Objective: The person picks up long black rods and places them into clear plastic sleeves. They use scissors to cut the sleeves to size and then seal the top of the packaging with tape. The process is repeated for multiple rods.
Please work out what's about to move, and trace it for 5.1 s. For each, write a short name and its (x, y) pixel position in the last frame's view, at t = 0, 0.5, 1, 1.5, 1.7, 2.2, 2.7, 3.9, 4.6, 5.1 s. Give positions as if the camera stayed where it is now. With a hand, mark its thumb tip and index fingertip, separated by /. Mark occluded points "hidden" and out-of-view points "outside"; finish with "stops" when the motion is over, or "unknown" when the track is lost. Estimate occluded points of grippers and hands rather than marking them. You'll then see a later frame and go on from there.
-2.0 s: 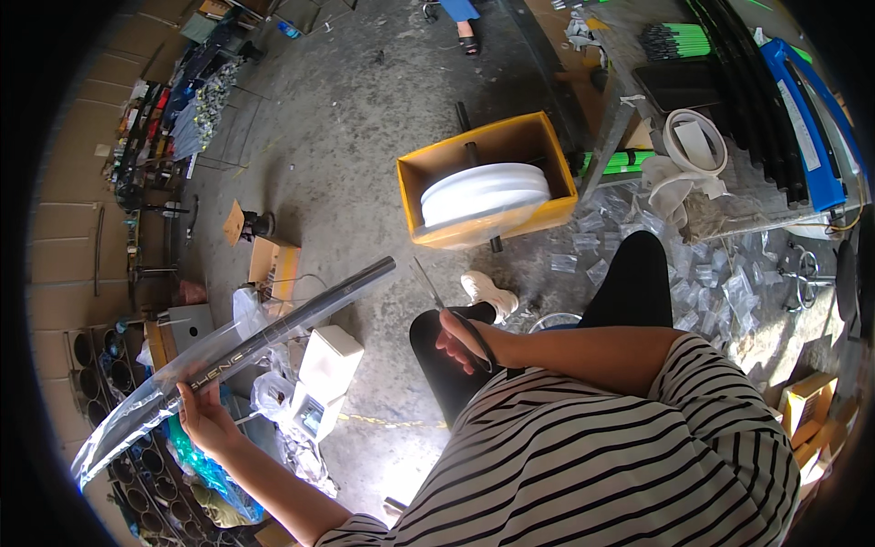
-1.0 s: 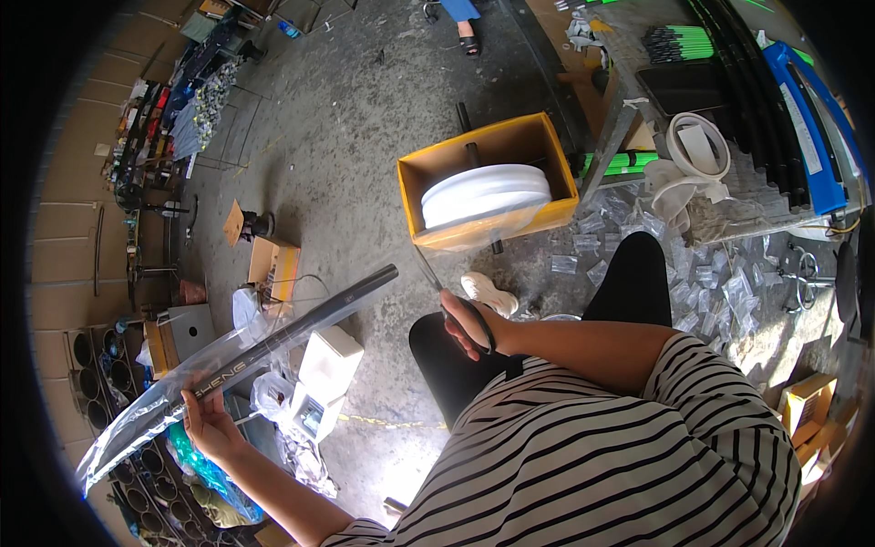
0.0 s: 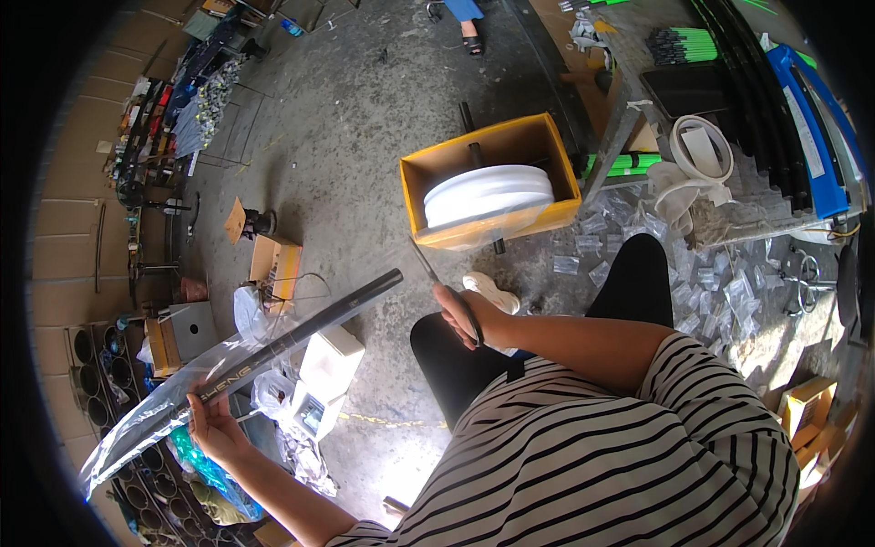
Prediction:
black-handled scissors: (447, 293) (457, 286) (725, 144) (735, 208) (742, 192) (749, 208) stops
long black rod in clear sleeve: (243, 371) (239, 380) (275, 323) (295, 258) (305, 241) (422, 172) hidden (818, 120) stops
clear plastic sleeve: hidden hidden hidden hidden hidden hidden hidden hidden (440, 207) (430, 177)
left hand: (189, 401)/(194, 379) (184, 410)/(190, 391) (199, 357)/(202, 336) (218, 262)/(226, 239) (217, 241)/(230, 218) (347, 118)/(380, 100) (578, 212)/(573, 191) (515, 301)/(519, 291) (434, 205)/(430, 224) (423, 179)/(423, 178)
right hand: (437, 283)/(464, 321) (448, 290)/(473, 315) (719, 182)/(738, 187) (731, 229)/(743, 226) (736, 218)/(748, 209) (673, 290)/(689, 247) unknown

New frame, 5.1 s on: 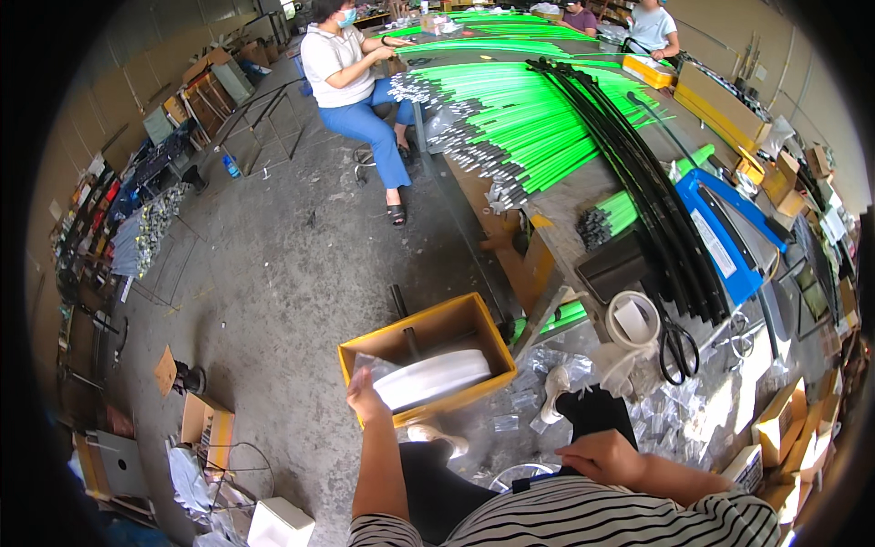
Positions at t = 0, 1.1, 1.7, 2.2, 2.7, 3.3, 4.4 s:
yellow cardboard box: (427, 358) (424, 361) (427, 367) (426, 376) (428, 372) (434, 392) (427, 386)
white roll of plastic tubing: (431, 379) (426, 381) (430, 389) (433, 403) (433, 397) (431, 423) (515, 474)
clear plastic sleeve: (373, 369) (439, 426) (434, 425) (434, 424) (423, 417) (414, 428) (580, 479)
left hand: (367, 371)/(366, 370) (429, 428)/(431, 425) (424, 443)/(422, 440) (426, 440)/(422, 437) (417, 428)/(417, 427) (417, 434)/(416, 426) (566, 474)/(565, 463)
right hand: (571, 462)/(565, 453) (513, 403)/(512, 391) (505, 381)/(506, 383) (508, 392)/(509, 394) (508, 385)/(509, 387) (504, 442)/(509, 439) (598, 466)/(593, 461)

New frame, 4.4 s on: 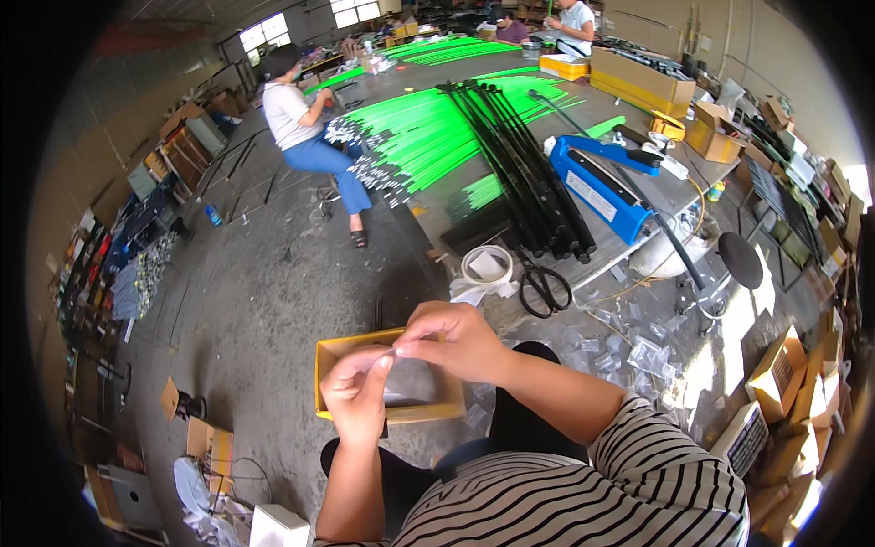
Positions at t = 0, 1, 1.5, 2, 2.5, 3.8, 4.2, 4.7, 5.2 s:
long black rod: hidden (541, 170) (539, 167) (498, 116) (373, 67) (352, 92) (302, 129) (384, 190) (393, 181)
clear plastic sleeve: (399, 364) (364, 341) (371, 339) (387, 341) (407, 353) (400, 342) (385, 379) (402, 419) (383, 391)
left hand: (391, 361)/(385, 348) (369, 361)/(373, 359) (380, 358)/(383, 355) (396, 353)/(396, 349) (412, 365)/(410, 356) (404, 363)/(403, 353) (390, 340)/(391, 321) (405, 426)/(389, 413) (377, 381)/(377, 384)
right hand: (407, 350)/(402, 346) (545, 195)/(555, 204) (559, 202)/(571, 201) (500, 156)/(496, 172) (399, 12)/(346, 83) (380, 58)/(331, 132) (310, 115)/(299, 190) (399, 179)/(379, 243) (407, 206)/(400, 251)

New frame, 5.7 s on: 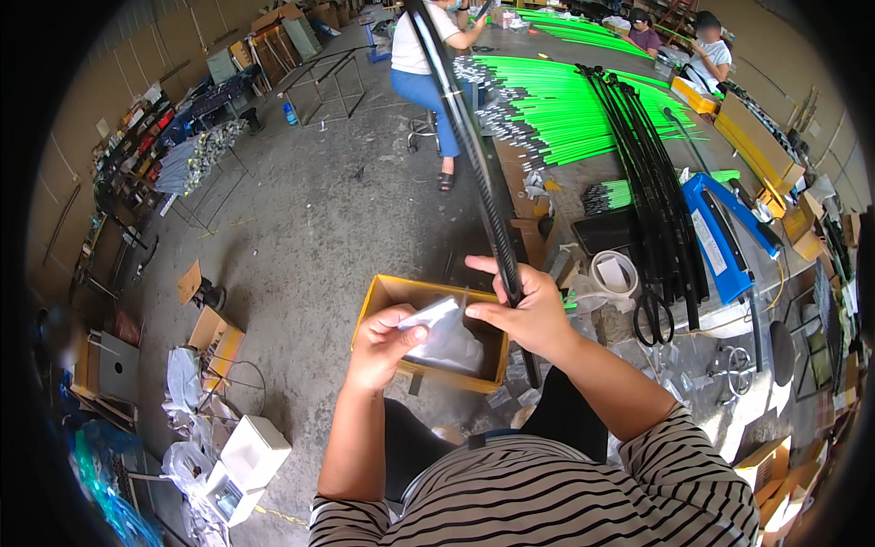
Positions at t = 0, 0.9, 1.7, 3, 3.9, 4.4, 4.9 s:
long black rod: (485, 198) (520, 179) (558, 153) (746, 83) (724, 77) (732, 75) (732, 74)
clear plastic sleeve: (440, 328) (480, 341) (483, 328) (481, 375) (488, 360) (492, 350) (493, 366)
left hand: (424, 331)/(424, 329) (454, 325)/(460, 316) (479, 334)/(482, 322) (487, 357)/(494, 355) (492, 350)/(491, 350) (485, 354)/(491, 352) (476, 371)/(488, 373)
right hand: (471, 311)/(508, 303) (499, 298)/(528, 294) (519, 292)/(553, 289) (774, 57)/(725, 99) (750, 70)/(701, 109) (755, 69)/(709, 113) (755, 72)/(711, 114)

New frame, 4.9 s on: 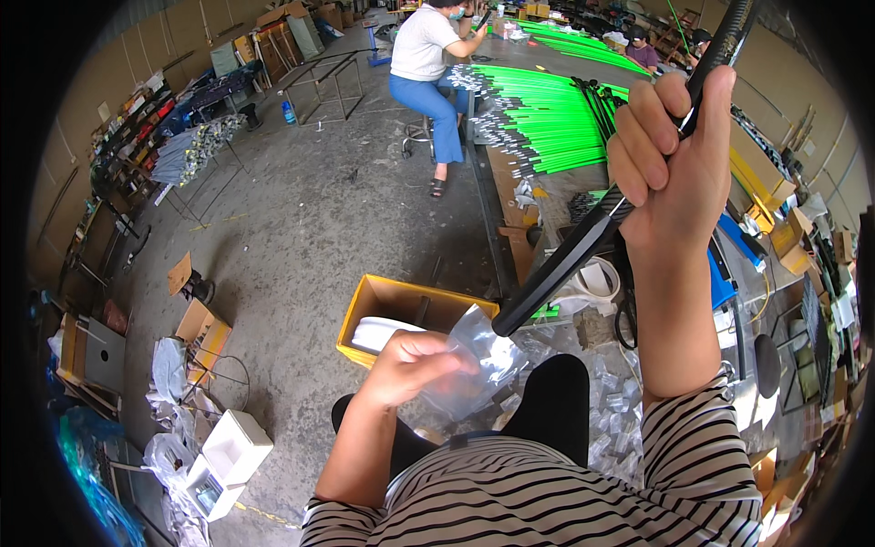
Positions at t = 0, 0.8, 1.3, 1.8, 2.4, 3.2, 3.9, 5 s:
long black rod: (701, 79) (694, 81) (696, 83) (696, 86) (697, 89) (710, 138) (512, 132) (757, 187)
clear plastic sleeve: (474, 358) (468, 357) (467, 368) (456, 355) (453, 354) (456, 354) (472, 347) (478, 338)
left hand: (458, 362)/(469, 365) (462, 353)/(464, 350) (466, 365)/(467, 356) (456, 352)/(452, 347) (450, 345)/(446, 336) (447, 333)/(445, 326) (449, 329)/(450, 312) (466, 340)/(468, 329)
right hand: (725, 78)/(680, 116) (717, 78)/(672, 119) (722, 79)/(676, 115) (720, 87)/(672, 123) (730, 91)/(673, 125) (739, 142)/(680, 187) (485, 330)/(489, 320) (776, 134)/(759, 186)

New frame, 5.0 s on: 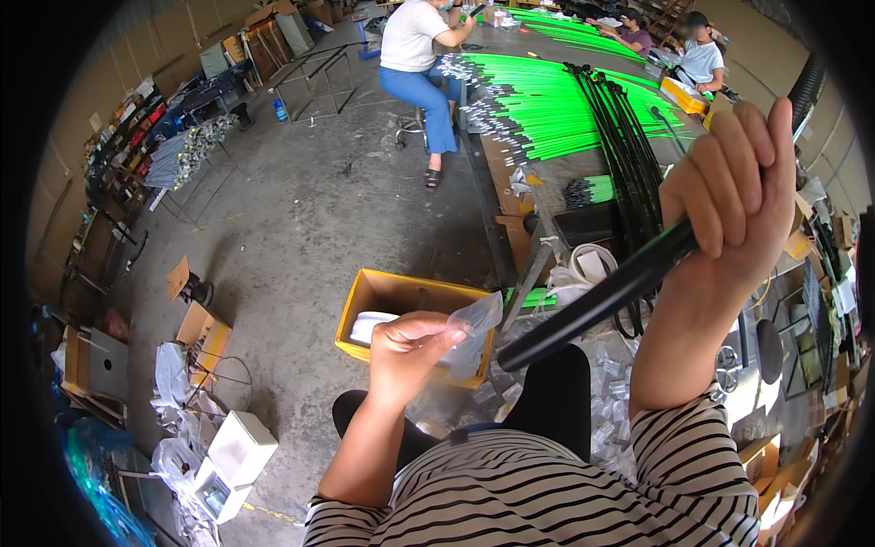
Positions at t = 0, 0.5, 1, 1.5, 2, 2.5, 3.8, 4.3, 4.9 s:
long black rod: (759, 171) (715, 103) (568, 43) outside (454, 27) (419, 75) (416, 113) (421, 160) (423, 153)
clear plastic sleeve: (470, 332) (465, 342) (461, 334) (449, 271) (459, 245) (443, 244) (452, 149) (452, 163) (457, 154)
left hand: (458, 335)/(460, 324) (455, 336)/(461, 322) (441, 294)/(453, 298) (405, 204)/(425, 199) (474, 300)/(470, 262) (460, 289)/(465, 274) (461, 272)/(467, 254) (454, 281)/(462, 266) (455, 275)/(461, 261)
right hand: (778, 114)/(762, 170) (698, 44)/(685, 119) (507, 48)/(504, 158) (415, 120)/(403, 145) (441, 113)/(428, 135) (467, 190)/(463, 174) outside outside outside

